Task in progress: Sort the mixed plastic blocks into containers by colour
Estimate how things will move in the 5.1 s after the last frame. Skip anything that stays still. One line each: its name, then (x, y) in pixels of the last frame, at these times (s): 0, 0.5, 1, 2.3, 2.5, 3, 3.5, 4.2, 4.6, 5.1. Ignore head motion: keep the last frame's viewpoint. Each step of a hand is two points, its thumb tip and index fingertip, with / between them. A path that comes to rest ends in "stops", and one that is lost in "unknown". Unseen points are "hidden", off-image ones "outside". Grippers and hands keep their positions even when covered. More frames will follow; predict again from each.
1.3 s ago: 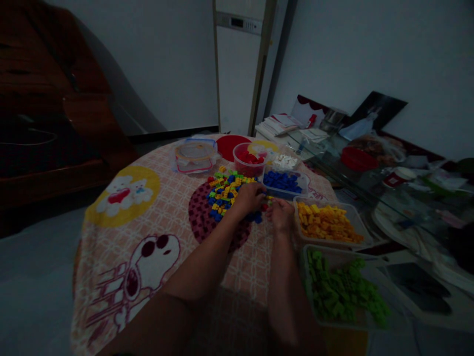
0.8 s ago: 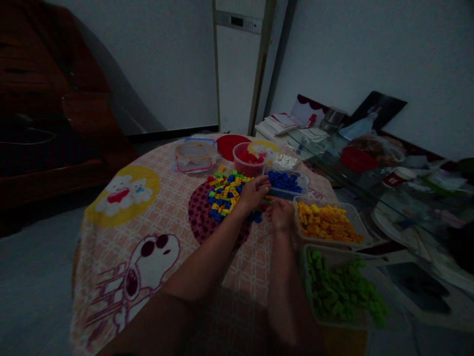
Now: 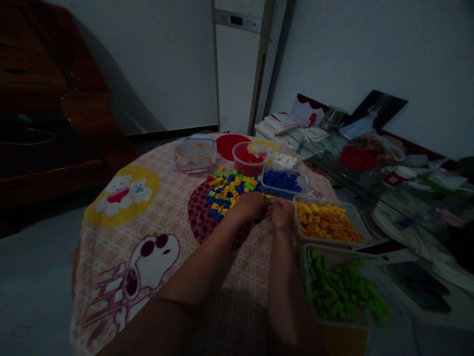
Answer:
blue plastic block: (263, 212) (261, 201) (267, 182) hidden hidden hidden hidden hidden hidden hidden
blue plastic block: hidden hidden hidden hidden hidden (251, 192) (253, 197) (261, 181) hidden hidden
left hand: (262, 214)/(263, 212) (261, 204)/(263, 202) (267, 189)/(269, 178) (250, 185)/(250, 188) (250, 189)/(251, 190) (250, 193)/(253, 192) (251, 200)/(256, 200) (261, 185)/(263, 177) (263, 197)/(268, 195) (264, 201)/(267, 203)
right hand: (274, 200)/(269, 200) (273, 199)/(268, 200) (273, 199)/(268, 200) (256, 205)/(256, 201) (249, 218)/(250, 200) (262, 202)/(261, 195) (269, 200)/(265, 198) (270, 199)/(266, 197) (274, 199)/(270, 198) (274, 199)/(271, 198)

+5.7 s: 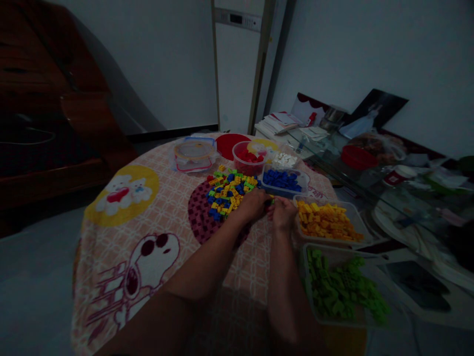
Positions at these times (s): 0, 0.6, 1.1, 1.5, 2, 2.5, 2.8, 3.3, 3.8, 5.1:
blue plastic block: (267, 204) (267, 193) hidden hidden hidden hidden hidden hidden hidden hidden
blue plastic block: hidden hidden hidden hidden hidden hidden hidden (255, 194) (264, 181) hidden
left hand: (265, 205)/(270, 202) (266, 194)/(269, 190) (268, 184)/(265, 174) (266, 185)/(264, 170) (276, 189)/(272, 166) (253, 190)/(258, 188) (254, 205)/(258, 203) (256, 198)/(256, 198) (267, 185)/(267, 177) (247, 198)/(253, 194)

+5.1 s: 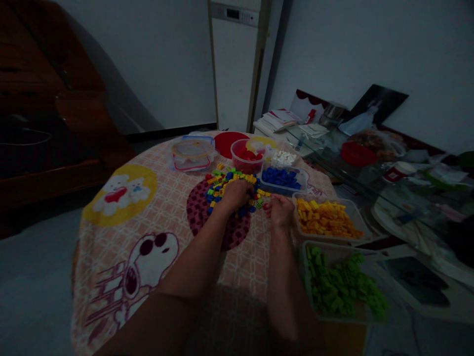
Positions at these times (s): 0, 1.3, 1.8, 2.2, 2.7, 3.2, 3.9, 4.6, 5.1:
blue plastic block: hidden hidden hidden (254, 200) (262, 180) hidden hidden hidden hidden
left hand: (246, 197)/(252, 192) (254, 196)/(256, 197) (255, 211)/(254, 206) (250, 203)/(255, 203) (263, 184)/(264, 178) (248, 191)/(250, 189) (242, 206)/(250, 204) (266, 185)/(266, 170) (246, 196)/(247, 198)

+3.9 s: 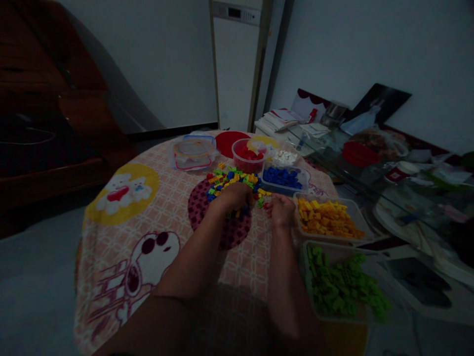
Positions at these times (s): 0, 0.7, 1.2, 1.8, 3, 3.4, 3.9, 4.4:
left hand: (243, 205)/(251, 203) (267, 185)/(267, 169) (247, 196)/(248, 197) (225, 202)/(230, 203) (240, 195)/(245, 193) (265, 184)/(266, 174) (258, 205)/(255, 209) (241, 203)/(245, 204)

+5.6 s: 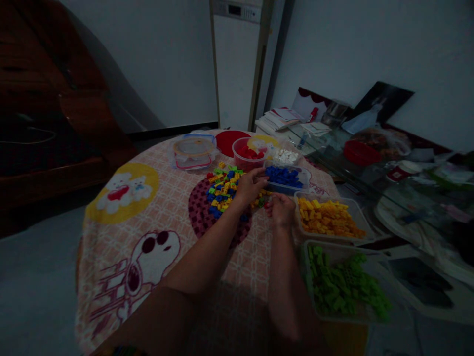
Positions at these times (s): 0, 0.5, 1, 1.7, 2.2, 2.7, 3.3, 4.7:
blue plastic block: hidden hidden hidden hidden (257, 182) (267, 176) hidden hidden
left hand: (266, 183)/(267, 171) (244, 188)/(244, 191) (238, 208)/(241, 207) (237, 206)/(242, 206) (254, 184)/(257, 181) (265, 182)/(270, 174) (244, 194)/(242, 198) (215, 171)/(216, 175)
right hand: (274, 196)/(270, 195) (274, 195)/(270, 195) (273, 196)/(270, 195) (274, 196)/(271, 195) (273, 196)/(270, 194) (273, 196)/(270, 195) (272, 194)/(269, 194) (222, 206)/(215, 199)

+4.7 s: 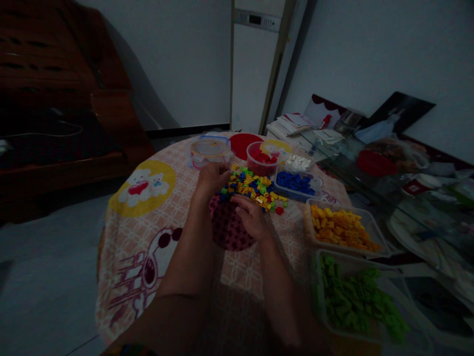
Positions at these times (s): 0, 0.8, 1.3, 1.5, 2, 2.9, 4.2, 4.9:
left hand: (230, 173)/(230, 176) (246, 197)/(244, 197) (265, 207)/(267, 203) (272, 198)/(270, 197) (279, 183)/(278, 171) (261, 207)/(265, 207) (264, 204)/(266, 203) (263, 206)/(261, 203)
right hand: (235, 208)/(228, 200) (289, 200)/(287, 198) stops

